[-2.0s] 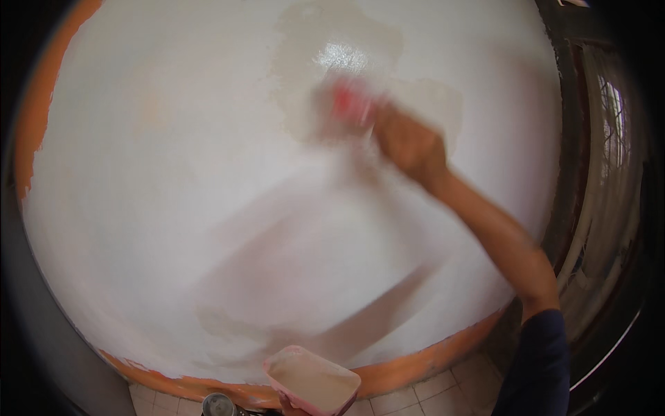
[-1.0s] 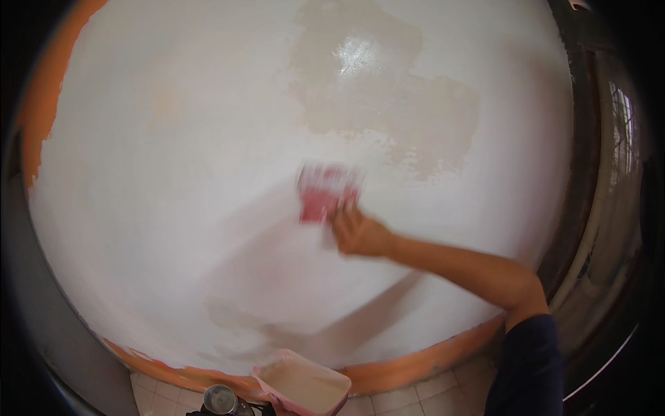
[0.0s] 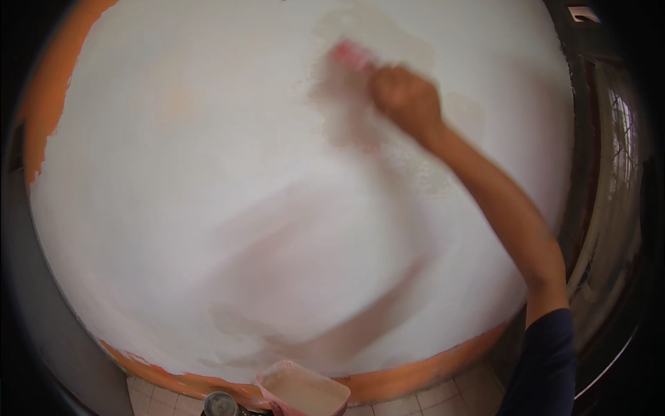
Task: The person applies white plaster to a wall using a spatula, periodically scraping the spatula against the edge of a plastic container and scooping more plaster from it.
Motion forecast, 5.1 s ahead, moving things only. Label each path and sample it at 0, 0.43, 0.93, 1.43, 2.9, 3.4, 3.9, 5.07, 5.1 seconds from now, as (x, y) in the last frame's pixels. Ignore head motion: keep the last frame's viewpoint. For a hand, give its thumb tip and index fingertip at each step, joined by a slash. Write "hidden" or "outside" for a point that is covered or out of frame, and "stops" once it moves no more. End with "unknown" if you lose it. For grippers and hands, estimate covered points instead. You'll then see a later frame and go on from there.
red plastic spatula: (353, 56) hidden hidden hidden hidden hidden hidden outside outside
pink rectangular plaster container: (302, 389) hidden hidden hidden hidden hidden hidden (243, 377) (244, 379)

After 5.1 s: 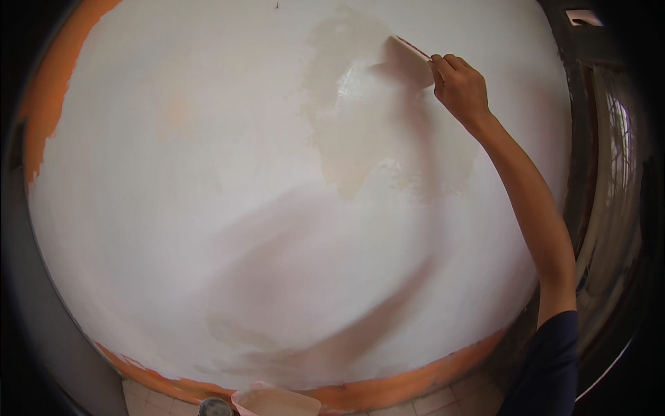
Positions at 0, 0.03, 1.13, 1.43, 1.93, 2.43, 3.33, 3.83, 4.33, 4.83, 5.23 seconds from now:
red plastic spatula: (412, 48) (407, 55) (235, 199) (273, 78) (253, 176) (279, 202) (286, 202) (297, 205) (305, 145) (278, 198) (262, 141)
pink rectangular plaster container: (276, 401) (277, 402) (229, 385) (233, 341) (243, 321) (254, 284) (260, 274) (252, 276) (257, 275) (253, 268) (244, 271)
left hand: outside/(263, 411) outside/(263, 403) (209, 402)/(220, 384) (214, 355)/(225, 342) (224, 333)/(233, 326) (241, 294)/(249, 289) (245, 280)/(254, 276) (240, 282)/(248, 277) (244, 280)/(250, 279) (242, 274)/(248, 271) (236, 279)/(242, 277)
right hand: (425, 76)/(425, 72) (427, 79)/(425, 73) (258, 217)/(252, 210) (287, 89)/(288, 87) (271, 180)/(265, 177) (292, 213)/(286, 206) (298, 207)/(294, 204) (306, 216)/(301, 212) (313, 152)/(312, 153) (287, 202)/(285, 200) (269, 146)/(267, 143)

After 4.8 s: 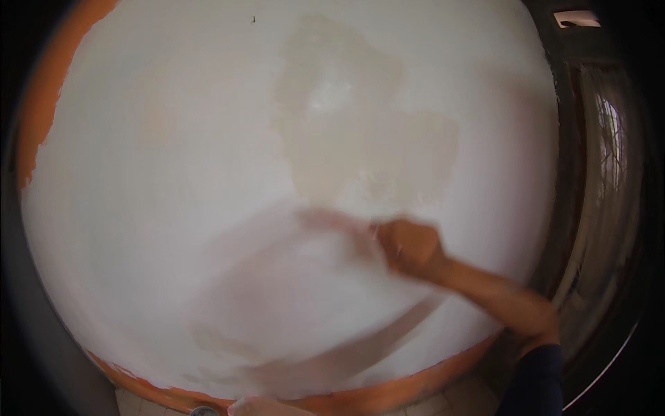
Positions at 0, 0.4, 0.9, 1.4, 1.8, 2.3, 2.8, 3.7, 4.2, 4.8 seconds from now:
red plastic spatula: (348, 224) (295, 41) (212, 202) (268, 181) (326, 42) (269, 260) (333, 286) (355, 314) (348, 293) (359, 297)
pink rectangular plaster container: (269, 409) (242, 387) (220, 371) (229, 366) (233, 358) (250, 359) (274, 361) (337, 353) (339, 343) (348, 340)
left hand: outside/(257, 410) (228, 413)/(238, 397) (203, 394)/(215, 377) (210, 389)/(225, 372) (217, 383)/(230, 363) (226, 379)/(239, 364) (245, 365)/(262, 355) (307, 352)/(323, 345) (310, 338)/(328, 335) (319, 335)/(340, 332)
right hand: (385, 239)/(380, 232) (315, 55)/(311, 47) (242, 216)/(233, 207) (286, 212)/(279, 198) (339, 56)/(346, 62) (293, 274)/(284, 265) (355, 286)/(351, 285) (370, 312)/(368, 308) (356, 286)/(353, 280) (360, 290)/(361, 288)

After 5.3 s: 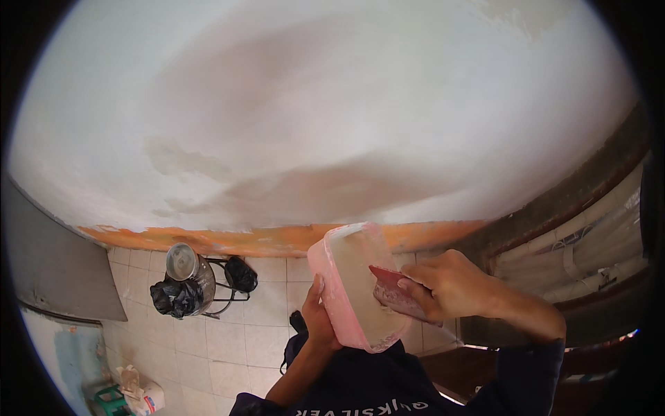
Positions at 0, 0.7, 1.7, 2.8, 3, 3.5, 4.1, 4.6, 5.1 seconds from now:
red plastic spatula: (398, 292) (379, 273) (378, 278) (353, 272) (313, 284) (279, 289) (223, 278) (178, 290) (169, 294)
pink rectangular plaster container: (356, 289) (353, 283) (348, 283) (320, 287) (301, 290) (275, 299) (226, 294) (162, 295) (156, 299)
right hand: (406, 287)/(411, 281) (387, 276)/(388, 266) (390, 287)/(389, 279) (361, 286)/(363, 276) (330, 294)/(331, 285) (296, 305)/(296, 295) (237, 292)/(235, 284) (179, 260)/(181, 257) (195, 259)/(193, 255)

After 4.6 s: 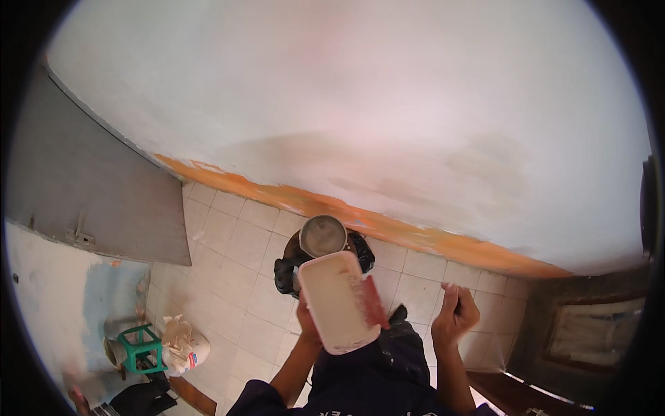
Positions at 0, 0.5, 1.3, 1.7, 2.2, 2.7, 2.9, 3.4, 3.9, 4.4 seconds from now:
red plastic spatula: (371, 302) (306, 283) (309, 286) (313, 287) (321, 274) (328, 266) (328, 266) (326, 260) (313, 288) (315, 273)
pink rectangular plaster container: (340, 303) (285, 285) (288, 288) (292, 290) (300, 276) (308, 262) (307, 262) (303, 261) (291, 289) (296, 277)
clear plastic cup: (323, 238) (323, 238) (326, 237) (320, 232) (317, 218) (310, 219) (310, 218) (311, 213) (323, 231) (313, 219)
left hand: (301, 291)/(324, 278) (258, 278)/(273, 267) (266, 282)/(280, 273) (267, 282)/(279, 273) (275, 268)/(289, 259) (282, 254)/(298, 244) (280, 252)/(297, 243) (277, 254)/(294, 242) (267, 278)/(281, 268) (272, 272)/(285, 262)
right hand: (442, 289)/(443, 285) (335, 240)/(333, 235) (333, 251)/(332, 245) (327, 244)/(328, 241) (331, 228)/(337, 230) (325, 243)/(332, 242) (324, 243)/(330, 242) (327, 233)/(335, 235) (332, 235)/(337, 235) (326, 235)/(333, 235)

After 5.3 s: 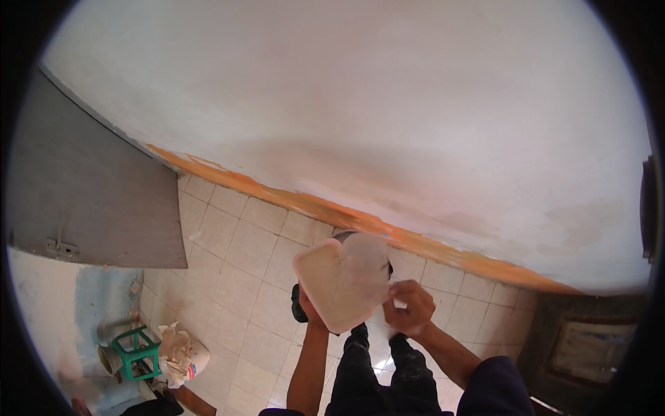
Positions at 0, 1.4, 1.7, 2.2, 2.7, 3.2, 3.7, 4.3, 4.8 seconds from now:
red plastic spatula: (372, 289) (508, 330) (538, 330) (552, 339) (564, 336) (535, 353) (551, 338) (538, 349) (537, 343)
pink rectangular plaster container: (335, 287) (447, 314) (497, 322) (512, 330) (525, 341) (515, 338) (510, 341) stops
left hand: (300, 282)/(317, 266) (416, 289)/(447, 269) (471, 308)/(497, 290) (494, 317)/(512, 303) (510, 323)/(532, 311) (494, 326)/(517, 315) (496, 329)/(510, 312) (484, 329)/(512, 317) (492, 328)/(509, 311)
right hand: (388, 290)/(394, 293) (501, 345)/(515, 339) (528, 357)/(534, 353) (548, 355)/(549, 356) (561, 351)/(559, 356) (532, 369)/(532, 369) (545, 351)/(545, 356) (537, 362)/(537, 364) (536, 357)/(534, 362)

